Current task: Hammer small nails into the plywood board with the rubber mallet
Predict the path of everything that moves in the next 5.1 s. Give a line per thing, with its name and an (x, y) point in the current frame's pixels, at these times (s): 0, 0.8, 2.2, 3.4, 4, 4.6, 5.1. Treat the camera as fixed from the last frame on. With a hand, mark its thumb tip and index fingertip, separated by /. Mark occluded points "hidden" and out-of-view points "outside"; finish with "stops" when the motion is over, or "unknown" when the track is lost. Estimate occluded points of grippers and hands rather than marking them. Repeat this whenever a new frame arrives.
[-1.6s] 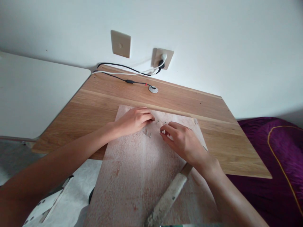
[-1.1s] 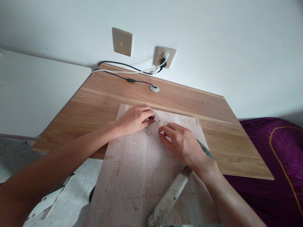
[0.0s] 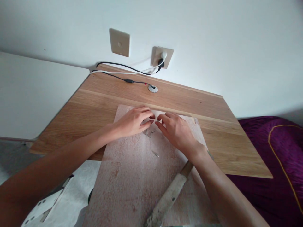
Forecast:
small metal nail: hidden (157, 124) (159, 131) (166, 123) hidden hidden hidden
small metal nail: (155, 153) (143, 153) stops
left hand: (152, 121)/(153, 122) (155, 136)/(151, 138) (145, 119)/(152, 120) (144, 116)/(146, 123) stops
right hand: (158, 123)/(158, 123) (162, 125)/(157, 128) (162, 132)/(156, 135) (166, 123)/(167, 124) (168, 124)/(165, 126) (170, 121)/(165, 123) (171, 137)/(169, 135)

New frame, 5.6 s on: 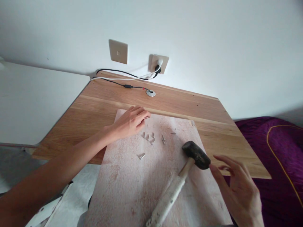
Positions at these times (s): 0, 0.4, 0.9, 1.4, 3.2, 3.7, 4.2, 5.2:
rubber mallet: (179, 181) (180, 182) (170, 167) (110, 143) stops
plywood board: (152, 171) (152, 171) (152, 171) (152, 171) (105, 144) (104, 144) (105, 142) (141, 149)
left hand: (144, 119)/(149, 120) (165, 223)/(174, 208) (138, 202)/(156, 199) (117, 173)/(122, 155) (27, 172)/(31, 160) (49, 157)/(47, 145) (39, 141)/(35, 138) (85, 139)/(74, 135)
right hand: (210, 166)/(213, 158) (197, 173)/(207, 153) (195, 165)/(201, 151) (208, 177)/(214, 157) (149, 153)/(158, 137) (155, 155)/(161, 140) (156, 159)/(162, 141) (193, 169)/(192, 154)

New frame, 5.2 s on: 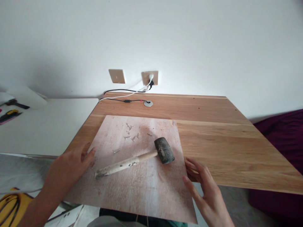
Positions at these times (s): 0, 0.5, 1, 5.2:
plywood board: (136, 158) (153, 161) (154, 166) (144, 164)
right hand: (186, 177)/(185, 161) (204, 181)/(200, 168) (211, 176)/(209, 167) (167, 207)/(165, 183)

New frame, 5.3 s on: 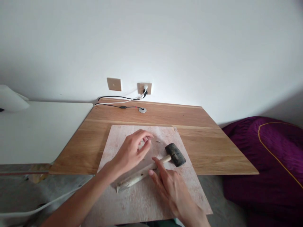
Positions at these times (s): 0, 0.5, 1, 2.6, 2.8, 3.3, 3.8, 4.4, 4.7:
rubber mallet: (152, 167) (159, 172) hidden (182, 179) (181, 178) (180, 176) stops
small metal nail: (158, 141) (158, 141) (158, 141) hidden hidden hidden hidden (166, 133) (166, 133)
left hand: (150, 140)/(153, 140) (146, 125)/(146, 127) (149, 134)/(147, 133) (166, 134)/(168, 135) (167, 134)/(169, 135) (167, 134)/(169, 135) (162, 134)/(169, 135) (165, 134)/(168, 136) (167, 135)/(167, 136)
right hand: (152, 173)/(151, 159) (156, 168)/(155, 175) unknown

